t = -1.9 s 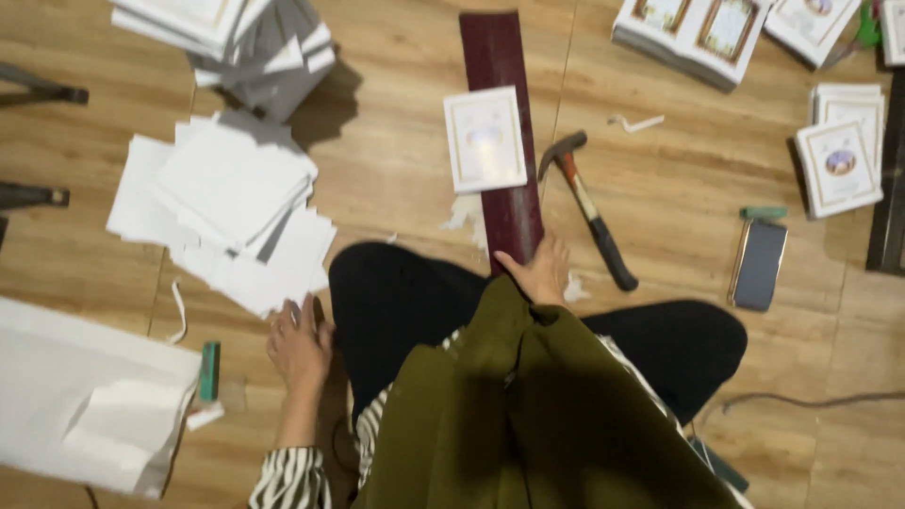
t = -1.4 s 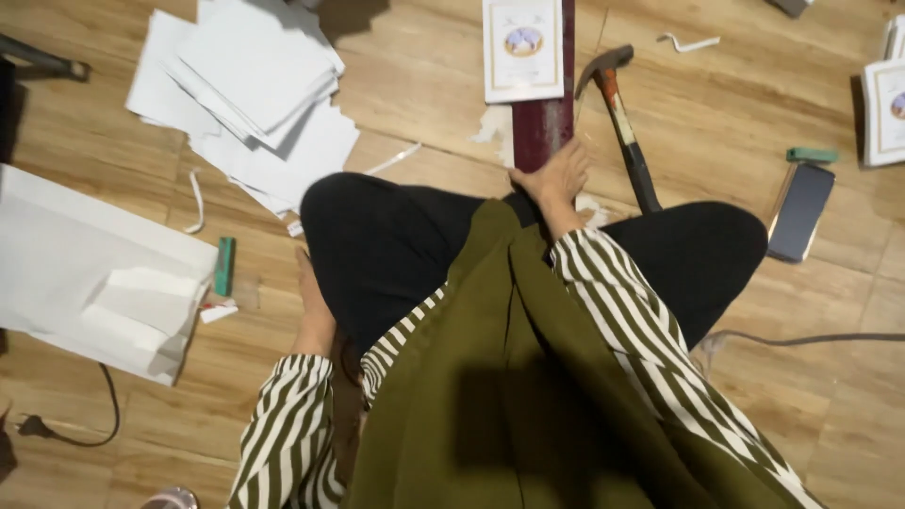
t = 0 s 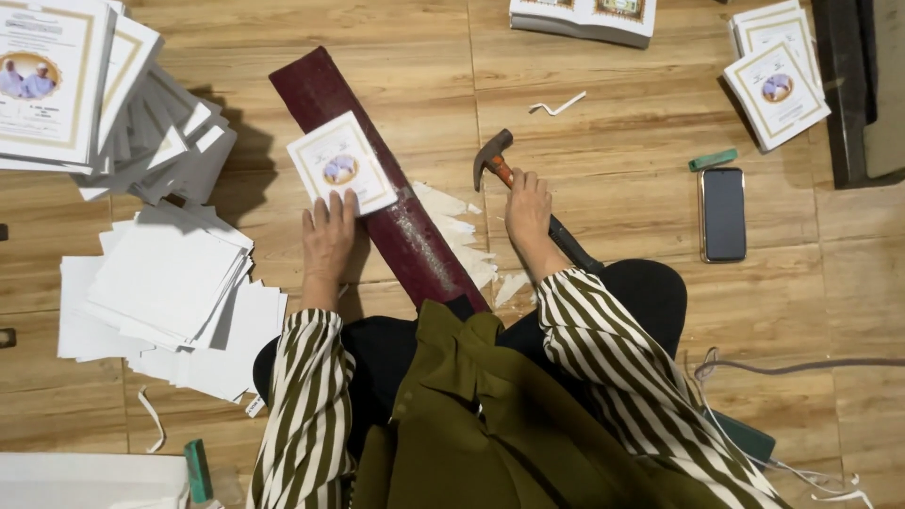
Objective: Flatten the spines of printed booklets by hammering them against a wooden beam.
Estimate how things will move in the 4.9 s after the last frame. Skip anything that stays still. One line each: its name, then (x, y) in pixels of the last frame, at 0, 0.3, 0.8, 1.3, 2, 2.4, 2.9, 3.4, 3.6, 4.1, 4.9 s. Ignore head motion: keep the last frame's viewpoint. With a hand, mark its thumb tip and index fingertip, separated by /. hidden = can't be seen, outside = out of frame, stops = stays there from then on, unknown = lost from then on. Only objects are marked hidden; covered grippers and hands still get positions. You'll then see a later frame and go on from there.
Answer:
claw hammer with orange and black handle: (529, 202) (530, 201) (531, 203) (481, 203) (475, 225) (464, 203) (462, 219) (468, 210) (495, 210) (501, 226) (501, 226)
white gold-bordered booklet: (341, 168) (339, 153) (369, 191) (355, 191) (358, 190) (358, 192) (358, 191) (359, 193) (359, 192) (347, 200) (347, 200)
left hand: (341, 213)/(347, 193) (329, 192)/(330, 185) (340, 189)/(299, 148) (387, 238)/(365, 202) (394, 228)/(359, 202) (397, 226)/(356, 202) (397, 225)/(356, 201) (398, 227)/(358, 202) (396, 234)/(358, 208) (445, 275)/(441, 246) (460, 265)/(452, 233)
right hand: (511, 196)/(516, 173) (514, 193)/(516, 176) (511, 194)/(514, 174) (455, 201)/(464, 204) (437, 219)/(439, 206) (428, 196)/(430, 183) (425, 208)/(427, 196) (433, 198)/(436, 182) (469, 196)/(465, 172) (465, 285)/(453, 268) (640, 145)/(651, 136)

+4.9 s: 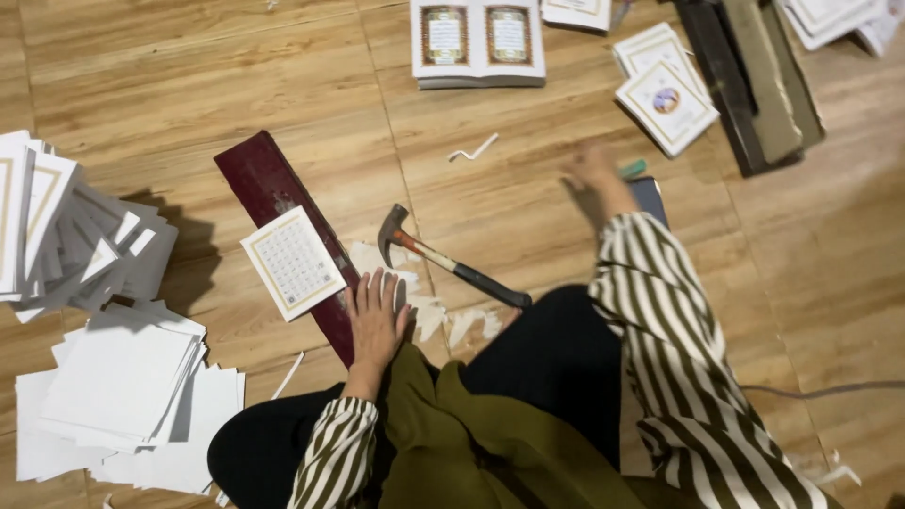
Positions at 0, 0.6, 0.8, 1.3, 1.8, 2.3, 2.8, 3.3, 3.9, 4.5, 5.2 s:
small stack of gold-bordered booklets: (665, 92) (664, 89) (653, 99) (644, 85) (633, 89) (547, 143) (463, 192) (489, 160) stops
white gold-bordered booklet: hidden hidden hidden hidden (637, 63) (554, 163) (465, 219) (493, 185) stops
left hand: (409, 305)/(395, 276) (404, 294)/(381, 262) (404, 294)/(382, 263) (399, 291)/(377, 264) (400, 292)/(377, 262) (400, 300)/(378, 270) (346, 329)/(330, 310) (145, 296)/(136, 296) outside outside (56, 308)/outside
right hand: (563, 163)/(573, 154) (658, 102)/(698, 81) (642, 108)/(694, 75) (625, 83)/(672, 57) (642, 86)/(698, 78) (559, 171)/(589, 160) (481, 257)/(516, 254) (456, 273)/(451, 246) (465, 252)/(428, 227) (463, 242)/(448, 219) (462, 251)/(452, 228)

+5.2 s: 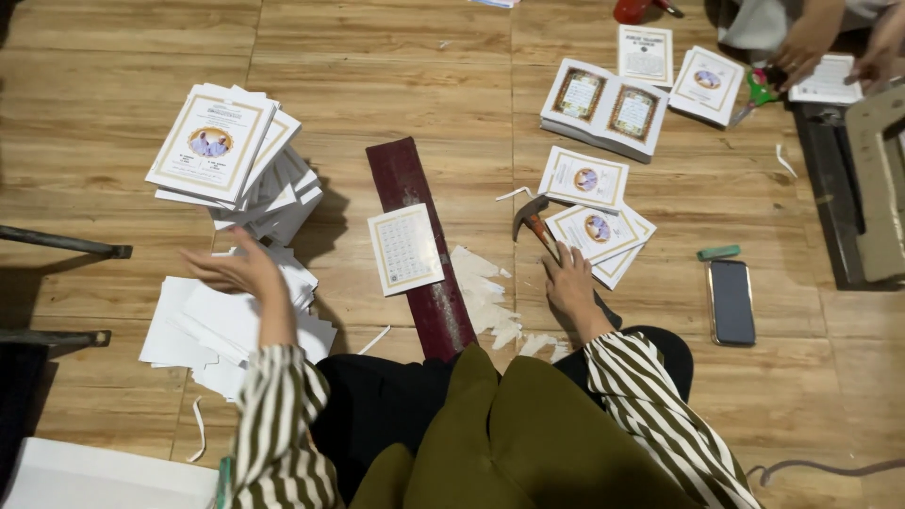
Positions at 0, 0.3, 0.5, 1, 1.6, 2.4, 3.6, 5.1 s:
claw hammer with orange and black handle: (560, 257) (560, 257) (560, 257) (560, 257) (560, 257) (560, 257) (504, 254) (475, 239)
left hand: (240, 229)/(184, 250) (383, 298)/(354, 297) (394, 306)/(378, 294) (390, 311)/(384, 299) (381, 296)/(370, 295) (432, 282)/(412, 253) (454, 284)/(418, 256) (462, 285)/(417, 256)
right hand: (549, 282)/(544, 259) (548, 305)/(546, 290) (544, 311)/(546, 301) (545, 322)/(545, 312) (501, 308)/(499, 294) (518, 260)/(534, 241) (496, 250)/(500, 245) (468, 245)/(466, 241)

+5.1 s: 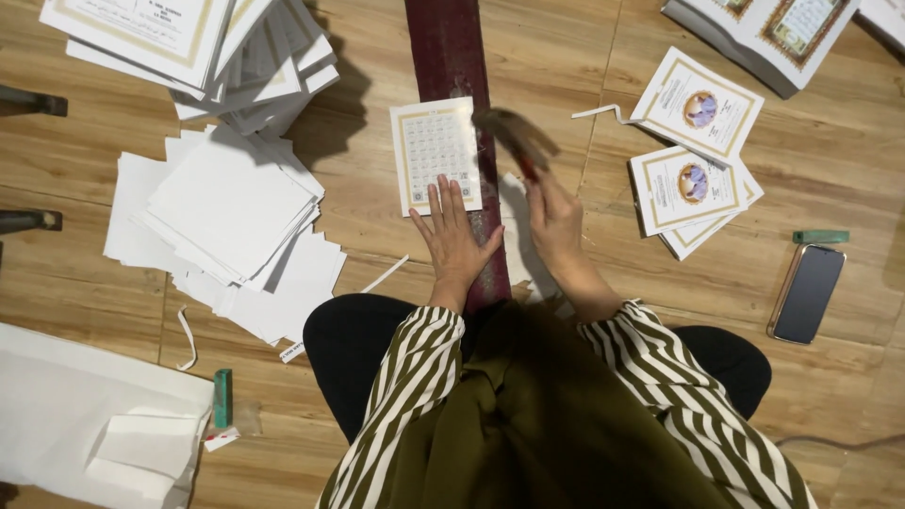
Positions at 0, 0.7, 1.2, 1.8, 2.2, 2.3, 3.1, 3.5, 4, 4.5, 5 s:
claw hammer with orange and black handle: (549, 195) (537, 174) (533, 166) (536, 161) (551, 209) (549, 231) (553, 236) (551, 222) (545, 214) (550, 187) (549, 173)
right hand: (528, 187)/(525, 179) (515, 165)/(511, 156) (513, 159)/(511, 137) (515, 144)/(514, 120) (536, 206)/(528, 193) (523, 215)/(518, 192) (537, 225)/(536, 225) (529, 204)/(529, 187) (531, 195)/(529, 180) (529, 178)/(525, 165) (528, 159)/(526, 142)

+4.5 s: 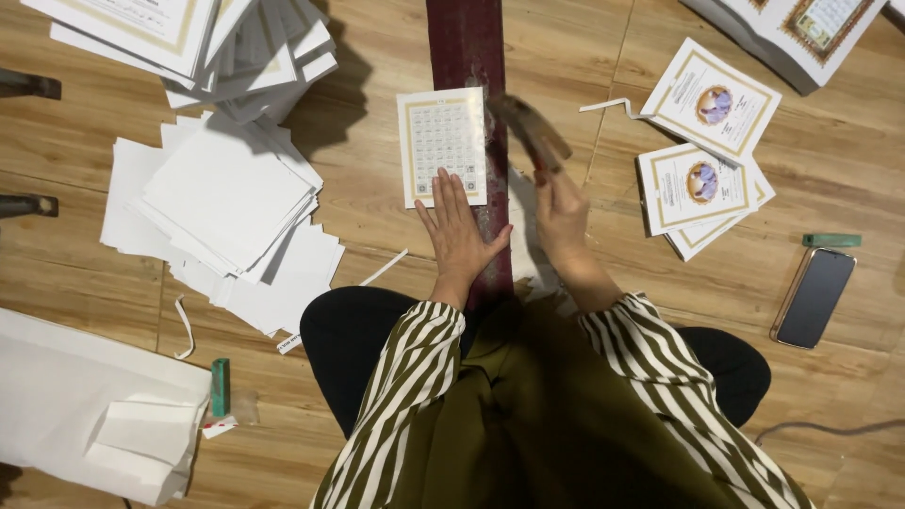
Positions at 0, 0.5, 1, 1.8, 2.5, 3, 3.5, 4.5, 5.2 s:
claw hammer with orange and black handle: (554, 184) (554, 169) (546, 156) (554, 231) (603, 235) (590, 226) (587, 223) (588, 226) (556, 185)
white gold-bordered booklet: (441, 147) (444, 143) (445, 148) (451, 144) (435, 150) outside outside outside outside
white gold-bordered booklet: (697, 184) (697, 184) (697, 184) (697, 184) (697, 184) (697, 184) (690, 180) (481, 188) (452, 168)
left hand: (512, 228)/(455, 174) (513, 230)/(457, 175) (514, 231)/(459, 176) (516, 231)/(460, 175) (466, 166)/(449, 148) outside (139, 20)/outside (469, 207)/(457, 199) (452, 196)/(432, 199)
right hand: (532, 174)/(529, 160) (532, 155)/(531, 137) (527, 139)/(532, 118) (532, 219)/(529, 198) (586, 218)/(599, 193) (577, 224)/(592, 200) (672, 191)/(761, 186) (580, 207)/(593, 187) (540, 182)/(539, 173)

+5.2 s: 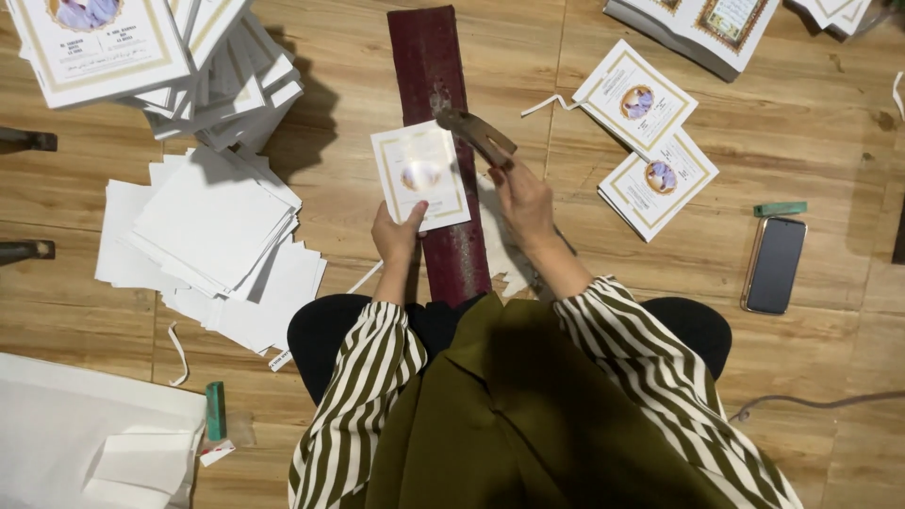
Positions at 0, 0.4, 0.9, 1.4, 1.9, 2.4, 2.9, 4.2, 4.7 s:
claw hammer with orange and black handle: (516, 182) (507, 178) (517, 166) (515, 196) (522, 186) (536, 220) (523, 222) (528, 248) (541, 241)
right hand: (495, 176)/(494, 168) (478, 159)/(482, 145) (496, 154)/(492, 139) (492, 173)/(490, 160) (504, 180)/(499, 173) (515, 199)/(515, 195) (497, 200)/(494, 188) (515, 229)/(508, 217) (517, 227)/(509, 215)

